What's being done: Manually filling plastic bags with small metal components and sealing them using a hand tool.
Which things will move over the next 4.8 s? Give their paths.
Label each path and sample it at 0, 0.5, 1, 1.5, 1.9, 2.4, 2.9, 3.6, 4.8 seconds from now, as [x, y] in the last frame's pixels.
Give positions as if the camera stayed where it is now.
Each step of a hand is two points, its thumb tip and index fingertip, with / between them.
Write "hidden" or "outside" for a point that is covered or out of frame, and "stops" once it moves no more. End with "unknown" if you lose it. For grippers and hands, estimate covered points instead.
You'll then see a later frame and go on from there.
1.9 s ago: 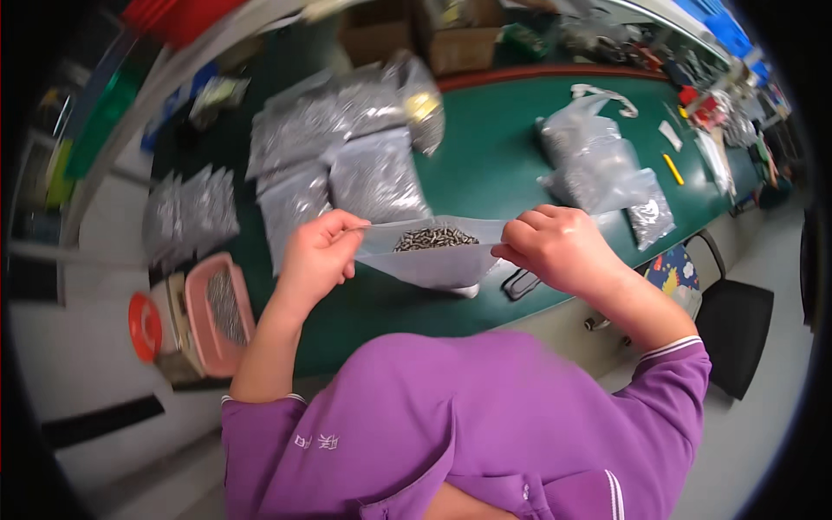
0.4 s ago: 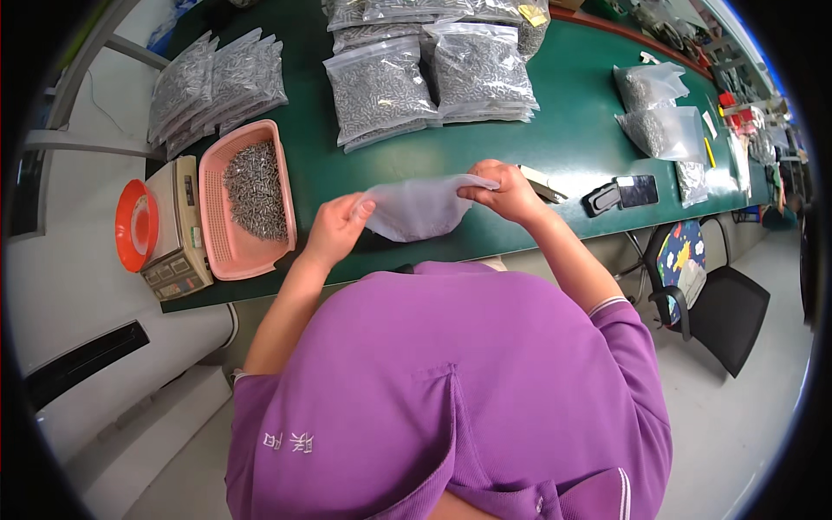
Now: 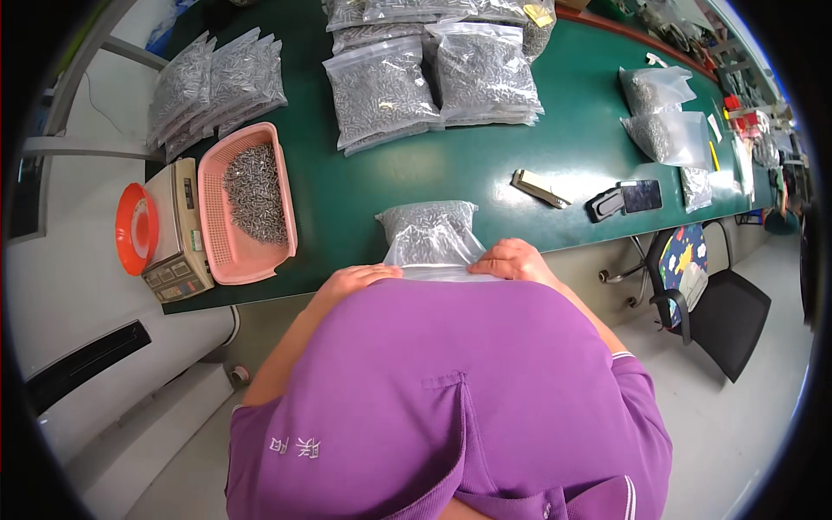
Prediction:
left hand: [388, 298]/[397, 281] [386, 249]/[382, 248] [386, 222]/[382, 231] [387, 234]/[392, 242] [380, 229]/[384, 241] [377, 228]/[376, 230] [380, 231]/[383, 222] [379, 230]/[374, 232] [367, 230]/[376, 230]
right hand: [490, 281]/[476, 268] [486, 253]/[475, 243] [477, 241]/[474, 240] [481, 229]/[478, 244] [485, 216]/[481, 229] [486, 218]/[483, 223] [487, 221]/[481, 212] [486, 218]/[488, 226] [488, 228]/[489, 221]

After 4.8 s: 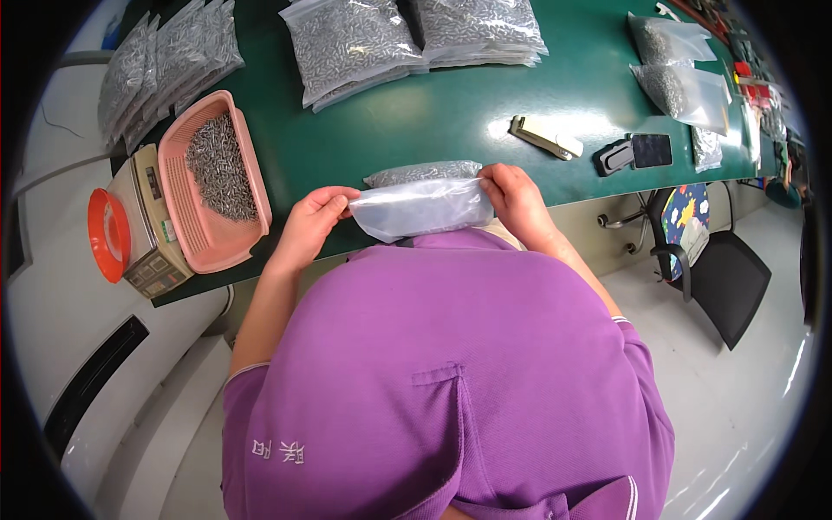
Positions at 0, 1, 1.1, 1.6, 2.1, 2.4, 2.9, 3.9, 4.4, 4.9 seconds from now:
left hand: [345, 197]/[356, 195] [362, 199]/[360, 183] [367, 201]/[366, 186] [368, 190]/[365, 190] [361, 186]/[361, 184] [361, 193]/[359, 191] [360, 184]/[363, 182] [351, 205]/[358, 189] [365, 200]/[372, 199] [375, 199]/[371, 189]
right hand: [485, 185]/[485, 177] [480, 176]/[475, 164] [483, 176]/[478, 164] [483, 171]/[488, 173] [480, 163]/[478, 165] [480, 167]/[482, 174] [487, 172]/[476, 161] [482, 174]/[482, 173] [490, 174]/[487, 184] [490, 179]/[487, 187]

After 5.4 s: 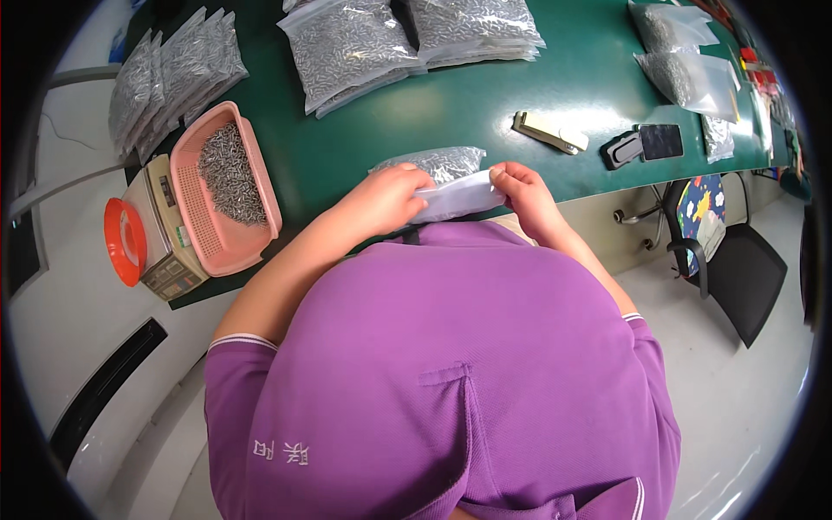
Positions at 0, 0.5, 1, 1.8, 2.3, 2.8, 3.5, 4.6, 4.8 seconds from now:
cream stapler: [550, 133] [550, 133] [550, 133] [550, 133] [550, 133] [545, 130] [484, 110] [480, 123] [479, 130]
left hand: [420, 203]/[426, 190] [424, 201]/[428, 191] [399, 206]/[397, 200] [417, 200]/[412, 191] [430, 191]/[428, 189] [432, 198]/[442, 191] [439, 194]/[450, 187] stops
right hand: [493, 170]/[487, 178] [479, 185]/[467, 167] [446, 184]/[446, 184] [446, 180]/[450, 187] [483, 175]/[484, 174] [533, 128]/[542, 127] [469, 120]/[478, 104] [467, 118]/[475, 113] [465, 123]/[471, 118]

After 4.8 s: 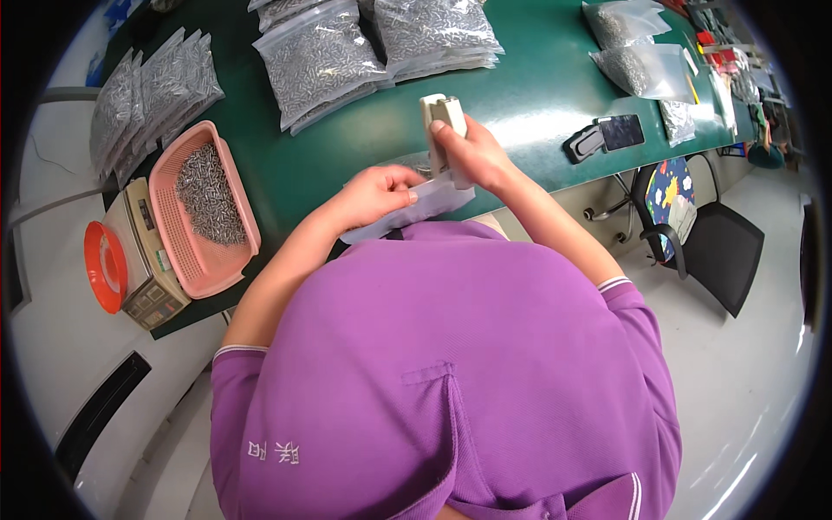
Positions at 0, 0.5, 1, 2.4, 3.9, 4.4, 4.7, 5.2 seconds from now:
clear plastic bag of small metal parts: [417, 199] [414, 207] [407, 199] [398, 201] [411, 191] [401, 208] [384, 152] [372, 173]
cream stapler: [445, 134] [422, 143] [419, 135] [376, 150] [486, 120] [501, 134] stops
left hand: [414, 199]/[421, 190] [413, 199]/[408, 176] [389, 207]/[391, 175] [350, 211]/[345, 203] [355, 216]/[350, 215] [334, 208]/[331, 209] [347, 159]/[337, 164] [365, 195]/[368, 179]
right hand: [431, 128]/[437, 125] [408, 136]/[424, 135] [402, 132]/[413, 126] [355, 145]/[373, 143] [473, 133]/[480, 105] [453, 180]/[453, 171] [414, 135]/[438, 108] [400, 191]/[397, 163]

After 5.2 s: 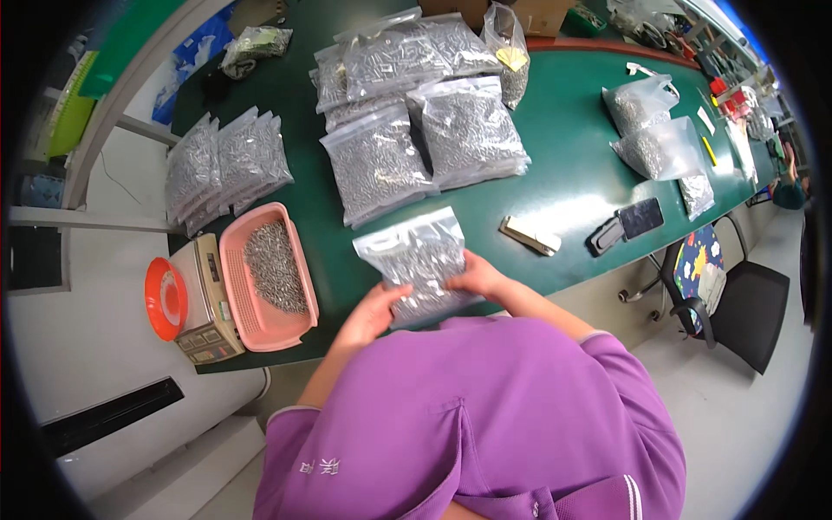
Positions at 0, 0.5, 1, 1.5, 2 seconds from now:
clear plastic bag of small metal parts: [419, 266] [378, 197] [365, 154] [365, 140] [379, 150]
left hand: [411, 287]/[415, 272] [361, 212]/[352, 201] [341, 163]/[328, 156] [375, 172]/[360, 141] [371, 173]/[357, 146]
right hand: [442, 285]/[440, 259] [396, 198]/[406, 171] [387, 156]/[412, 131] [392, 207]/[392, 160] [441, 234]/[433, 195]

